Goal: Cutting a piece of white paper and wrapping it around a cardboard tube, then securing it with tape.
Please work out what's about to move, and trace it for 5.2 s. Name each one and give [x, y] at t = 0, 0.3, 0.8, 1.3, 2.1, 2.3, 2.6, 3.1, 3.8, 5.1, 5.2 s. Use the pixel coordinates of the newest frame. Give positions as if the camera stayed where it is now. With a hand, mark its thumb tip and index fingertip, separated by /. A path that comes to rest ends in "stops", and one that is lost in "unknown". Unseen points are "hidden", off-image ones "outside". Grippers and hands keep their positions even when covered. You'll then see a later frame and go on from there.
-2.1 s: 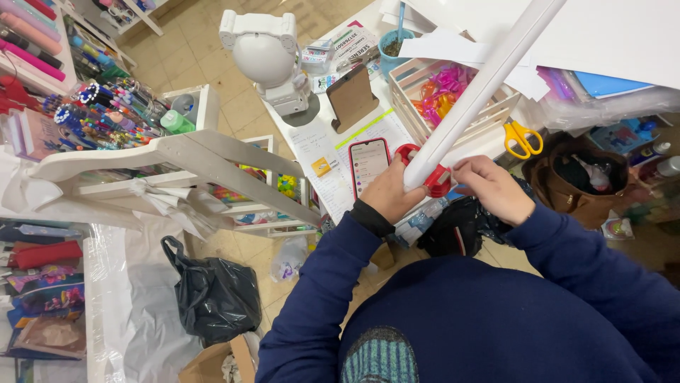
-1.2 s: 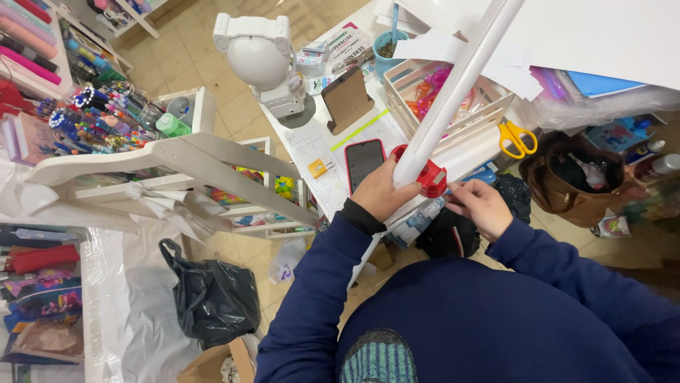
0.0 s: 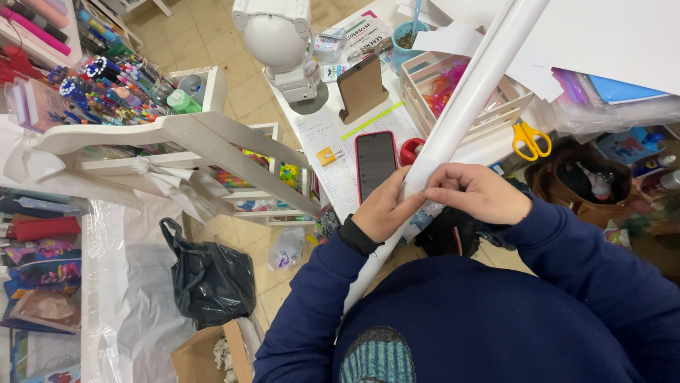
rolled white paper tube: [448, 130] [447, 130] [447, 128] [441, 128] [448, 131] [455, 132] [445, 131] [410, 130] [441, 130] [447, 128] [441, 128]
left hand: [423, 196]/[420, 167] [425, 194]/[420, 166] [430, 193]/[414, 158] [415, 172]/[411, 160] [407, 171]/[427, 169] [405, 170]/[431, 166] [399, 165]/[427, 162] [420, 195]/[408, 168] [433, 185]/[409, 152] [434, 185]/[414, 152] [435, 184]/[417, 151]
right hand: [432, 198]/[432, 198] [434, 189]/[434, 193] [434, 184]/[440, 189] [432, 191]/[437, 191] [449, 188]/[455, 183] [445, 185]/[455, 179] [441, 193]/[456, 191] [455, 167]/[460, 163] [444, 168]/[447, 172] [470, 191]/[466, 199] [473, 191]/[469, 197]

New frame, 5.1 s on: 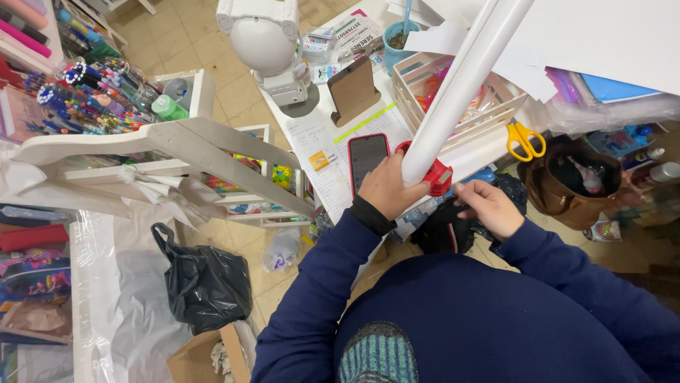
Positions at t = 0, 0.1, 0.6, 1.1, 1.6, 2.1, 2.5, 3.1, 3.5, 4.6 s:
rolled white paper tube: [437, 128] [431, 128] [442, 125] [443, 125] [439, 128] [456, 128] [446, 126] [452, 128] [463, 131] [497, 143]
left hand: [426, 186]/[405, 153] [427, 185]/[408, 151] [422, 188]/[396, 172] [414, 187]/[391, 174] [415, 191]/[391, 175] [431, 218]/[423, 189] [423, 204]/[400, 181] [426, 216]/[414, 186] [434, 224]/[422, 178] [418, 223]/[426, 223]
right hand: [462, 189]/[459, 198] [465, 189]/[461, 196] [431, 191]/[433, 190] [423, 180]/[429, 181] [422, 181]/[433, 181] [436, 193]/[425, 161] [435, 203]/[423, 185] [466, 163]/[464, 151] [444, 177]/[442, 143] [440, 202]/[432, 191]

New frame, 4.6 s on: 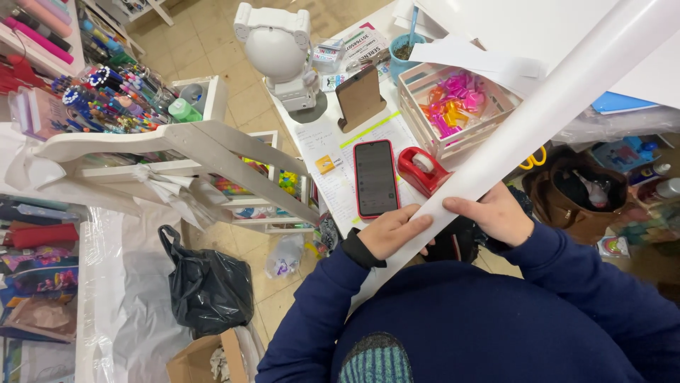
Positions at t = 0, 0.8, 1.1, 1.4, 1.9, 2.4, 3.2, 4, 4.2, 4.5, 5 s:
rolled white paper tube: [508, 147] [585, 280] outside outside hidden hidden hidden hidden hidden hidden hidden
left hand: [428, 222]/[435, 224] [409, 306]/[422, 284] [451, 325]/[466, 306] outside/[540, 378] outside outside outside unknown
right hand: [450, 203]/[442, 192] outside outside outside outside outside outside unknown

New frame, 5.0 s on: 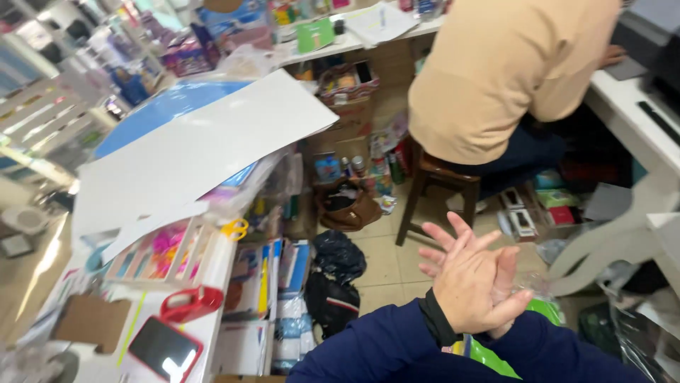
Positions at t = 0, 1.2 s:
left hand: [525, 299]/[509, 250] [236, 238]/[258, 251]
right hand: [514, 249]/[451, 215] [232, 256]/[221, 224]

